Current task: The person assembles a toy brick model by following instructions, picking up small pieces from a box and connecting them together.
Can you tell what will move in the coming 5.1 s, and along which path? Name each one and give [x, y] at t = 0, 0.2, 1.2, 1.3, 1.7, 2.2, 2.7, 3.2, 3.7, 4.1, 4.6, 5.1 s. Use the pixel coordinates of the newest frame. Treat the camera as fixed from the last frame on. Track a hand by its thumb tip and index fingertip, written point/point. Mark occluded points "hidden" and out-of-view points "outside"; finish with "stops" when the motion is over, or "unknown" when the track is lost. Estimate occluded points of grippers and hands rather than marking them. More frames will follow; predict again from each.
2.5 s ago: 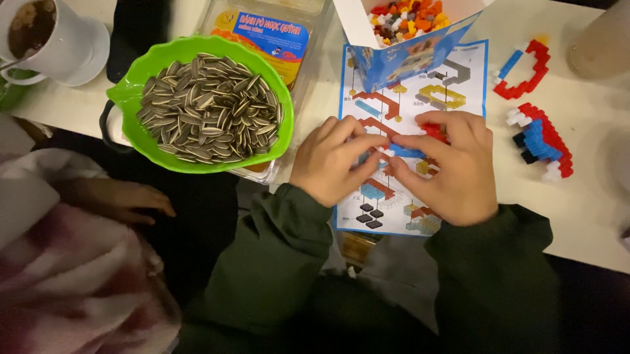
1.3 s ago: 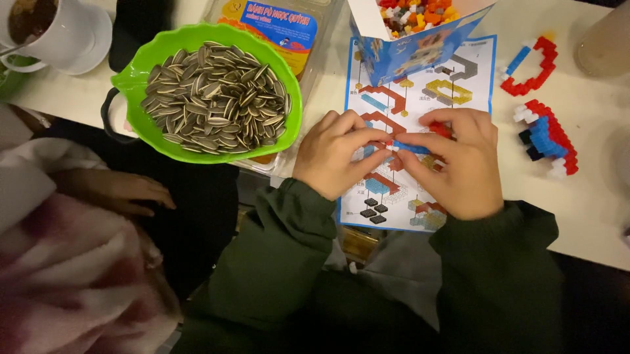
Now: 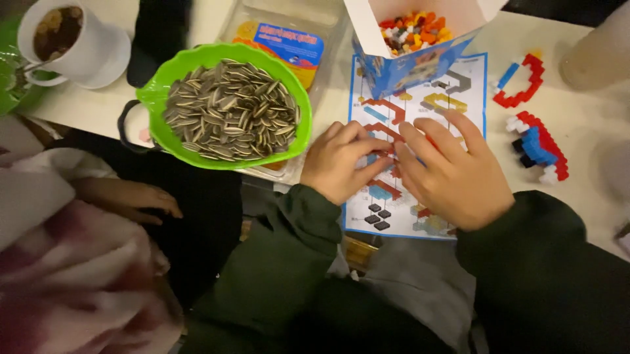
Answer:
open blue and white cardboard box of bricks: [417, 41] [417, 41] [417, 41] [417, 41] [417, 41] [417, 41] [420, 16] [431, 14] [438, 23] [436, 12] [431, 10] [439, 13]
curved blue, red and white brick assembly: [411, 158] [410, 158] [419, 157] [418, 157] [419, 158] [419, 158] [412, 138] stops
left hand: [389, 161]/[389, 147] [390, 161]/[386, 148] [390, 163]/[391, 151] [390, 163]/[390, 151] [390, 162]/[387, 152] [389, 163]/[388, 149] [373, 187]/[371, 184] [383, 68]/[382, 36] [380, 84]/[375, 52] [384, 73]/[380, 34] [376, 62]/[384, 39] [395, 114]/[410, 90]
right hand: [395, 156]/[401, 142] [400, 161]/[401, 151] [411, 162]/[407, 150] [410, 163]/[410, 152] [401, 161]/[400, 153] [420, 79]/[419, 28] [416, 76]/[407, 50] [416, 82]/[404, 52] [420, 7]/[427, 34] outside/[413, 9] outside/[416, 15] [419, 118]/[410, 129]

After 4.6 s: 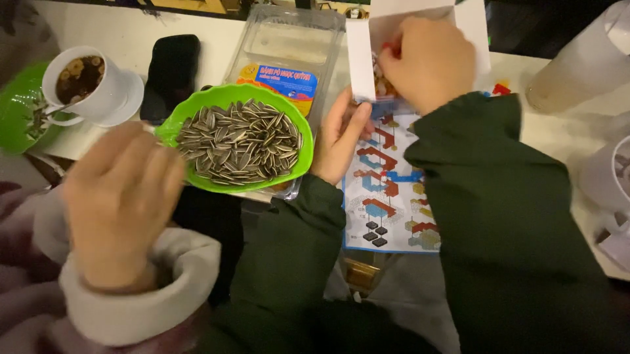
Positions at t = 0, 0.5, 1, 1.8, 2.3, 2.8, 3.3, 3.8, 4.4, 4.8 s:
small red brick: hidden [397, 150] [382, 159] [388, 168] [388, 170] [387, 170] [388, 170] stops
left hand: [366, 106]/[370, 86] [385, 150]/[397, 129] [378, 162]/[376, 155] [383, 171]/[382, 162] [383, 172]/[383, 166] [382, 174]/[385, 165] [382, 173]/[384, 165] [383, 172]/[384, 164] [385, 171]/[384, 162] [387, 168]/[387, 160]
right hand: [393, 45]/[397, 64] [406, 153]/[399, 162] [396, 186]/[396, 160] [393, 184]/[397, 165] [395, 186]/[397, 167] [393, 185]/[395, 174] [394, 185]/[395, 168] [394, 187]/[397, 169] [395, 185]/[399, 168] [391, 180]/[399, 170]

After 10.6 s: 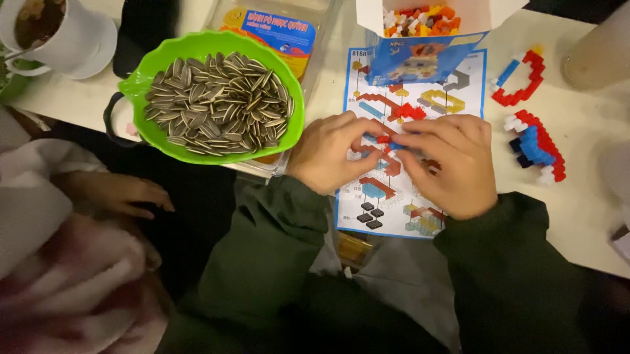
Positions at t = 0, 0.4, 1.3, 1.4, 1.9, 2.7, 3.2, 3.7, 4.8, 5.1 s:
curved blue, red and white brick assembly: [402, 138] [405, 133] [400, 124] [399, 125] [429, 113] [421, 107] stops
small red brick: [383, 141] [385, 146] [388, 136] stops
left hand: [381, 151]/[384, 136] [380, 150]/[380, 141] [374, 147]/[382, 130] [374, 145]/[380, 128] [386, 135]/[394, 113] [385, 145]/[391, 122] [386, 146]/[392, 122] [387, 147]/[394, 115] [389, 140]/[395, 118] [388, 138]/[393, 119]
right hand: [397, 150]/[396, 137] [388, 160]/[408, 151] [411, 138]/[423, 124] [408, 147]/[418, 135] [407, 140]/[416, 132] [409, 139]/[407, 126] [409, 139]/[405, 124] [404, 140]/[408, 133] [400, 139]/[401, 131] [395, 140]/[395, 133]

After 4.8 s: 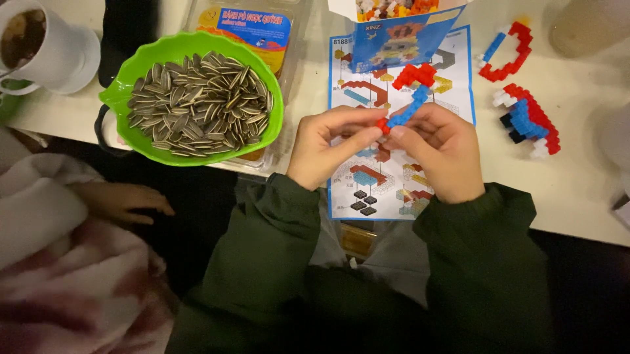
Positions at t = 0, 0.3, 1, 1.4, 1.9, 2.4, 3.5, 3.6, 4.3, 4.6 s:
curved blue, red and white brick assembly: [413, 100] [411, 101] [414, 101] [414, 100] [412, 100] [410, 101] [405, 108] [404, 108] [403, 115] [403, 133]
small red brick: [382, 125] [381, 126] [383, 127] [384, 128] [383, 127] [380, 128] [374, 130] [375, 130] [371, 132] [378, 142]
left hand: [381, 135]/[385, 112] [380, 133]/[384, 113] [378, 131]/[383, 111] [378, 133]/[383, 112] [378, 135]/[381, 108] [381, 137]/[380, 108] [379, 142]/[374, 106] [379, 142]/[374, 105] [377, 141]/[374, 110] [371, 140]/[383, 121]
right hand: [394, 133]/[395, 124] [388, 134]/[388, 127] [396, 134]/[391, 126] [396, 130]/[392, 123] [396, 131]/[392, 123] [392, 132]/[394, 125] [381, 135]/[391, 135] [387, 134]/[394, 135] [385, 133]/[391, 128] [420, 146]/[425, 139]

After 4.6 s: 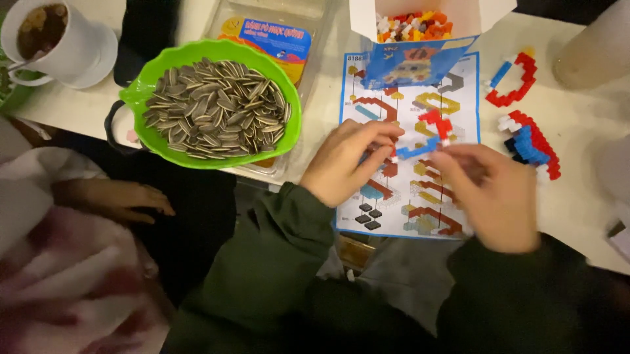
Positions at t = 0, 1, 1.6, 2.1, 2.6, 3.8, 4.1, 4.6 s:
open blue and white cardboard box of bricks: [418, 37] [418, 37] [418, 37] [426, 68] [423, 67] [411, 50] stops
curved blue, red and white brick assembly: [426, 143] [410, 163] [410, 163] [410, 163] [410, 163] [410, 163] [410, 163] [391, 192]
small red brick: hidden hidden hidden hidden hidden [391, 120] [385, 130] [396, 145]
left hand: [387, 149]/[400, 132] [408, 228]/[402, 163] [394, 200]/[383, 137] [387, 154]/[370, 93] [383, 156]/[370, 94] [366, 112]/[346, 48] [390, 180]/[390, 144] [377, 174]/[382, 162]
right hand: [434, 158]/[437, 152] [400, 203]/[411, 155] [431, 99]/[429, 54] [440, 157]/[431, 121] [424, 95]/[416, 87] [397, 125]/[386, 115] [394, 131]/[387, 127] [404, 151]/[398, 144]

